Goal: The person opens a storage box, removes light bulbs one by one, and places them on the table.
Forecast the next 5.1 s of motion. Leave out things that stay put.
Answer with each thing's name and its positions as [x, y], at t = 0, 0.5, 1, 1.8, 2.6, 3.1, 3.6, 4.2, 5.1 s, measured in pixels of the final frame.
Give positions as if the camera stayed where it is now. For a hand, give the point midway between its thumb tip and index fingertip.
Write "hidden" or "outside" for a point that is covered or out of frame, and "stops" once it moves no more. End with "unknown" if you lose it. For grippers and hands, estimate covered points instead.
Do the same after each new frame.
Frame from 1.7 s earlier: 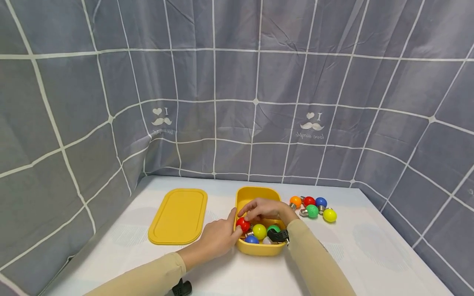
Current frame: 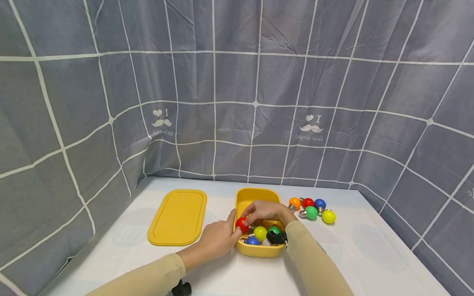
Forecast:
red light bulb: [242, 224] [245, 212] [259, 198] [286, 199] [297, 213] [296, 218] stops
right hand: [241, 225] [243, 212] [258, 198] [285, 198] [295, 215] [295, 218] stops

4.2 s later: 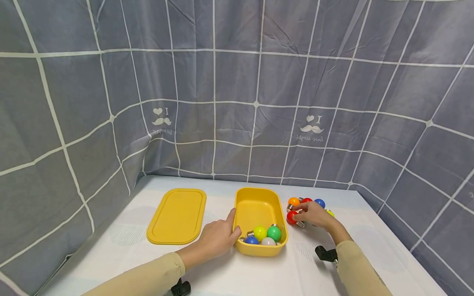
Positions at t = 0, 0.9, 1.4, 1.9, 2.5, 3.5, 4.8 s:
right hand: [290, 215] [291, 218] [290, 217] [284, 207] [264, 211] [254, 231] [247, 225]

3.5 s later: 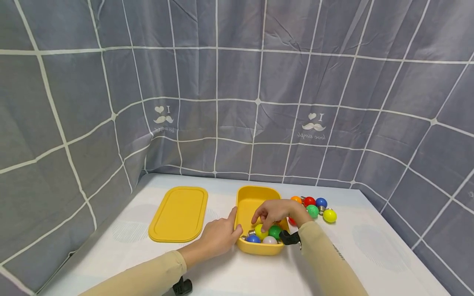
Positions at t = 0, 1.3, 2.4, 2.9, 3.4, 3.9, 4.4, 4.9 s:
yellow light bulb: [261, 231] [254, 229] [250, 229] [253, 222] [267, 205] [294, 206] [312, 216] [318, 223]
right hand: [255, 229] [248, 223] [247, 228] [250, 222] [266, 205] [293, 206] [310, 216] [315, 222]

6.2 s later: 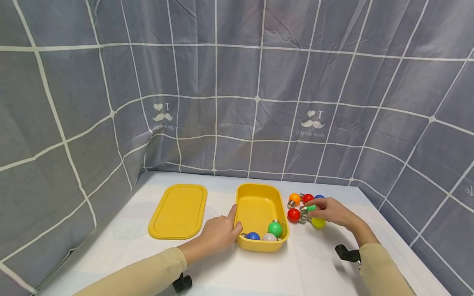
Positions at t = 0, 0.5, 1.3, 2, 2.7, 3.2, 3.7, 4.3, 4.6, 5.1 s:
white light bulb: [270, 238] [270, 238] [270, 238] [265, 237] [259, 236] [256, 227] [254, 222] [252, 218] [252, 215] [249, 215]
green light bulb: [275, 229] [275, 229] [274, 230] [269, 225] hidden hidden hidden [271, 210] stops
right hand: [304, 212] [288, 214] [273, 230] [271, 236] [261, 239] [256, 228] [253, 222] [249, 216] [247, 213] [245, 209]

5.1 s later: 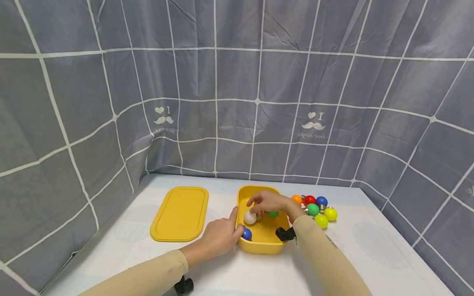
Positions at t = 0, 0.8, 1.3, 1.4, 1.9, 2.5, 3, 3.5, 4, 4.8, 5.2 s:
white light bulb: [250, 217] [246, 217] [245, 218] [245, 218] [254, 209] [289, 203] [317, 207] [334, 216] [335, 223] [334, 226] [334, 227]
right hand: [246, 211] [242, 216] [242, 218] [242, 218] [251, 209] [286, 203] [316, 207] [333, 216] [335, 222] stops

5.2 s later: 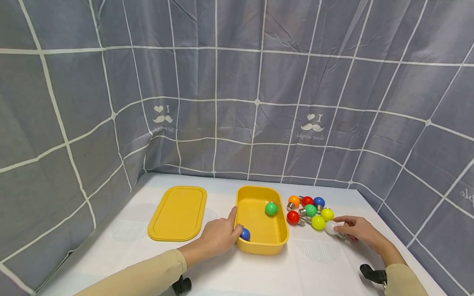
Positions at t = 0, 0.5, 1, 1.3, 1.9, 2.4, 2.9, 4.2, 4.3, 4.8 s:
right hand: [332, 225] [323, 213] [296, 207] [280, 206] [257, 209] [245, 216] [241, 223] [245, 228] stops

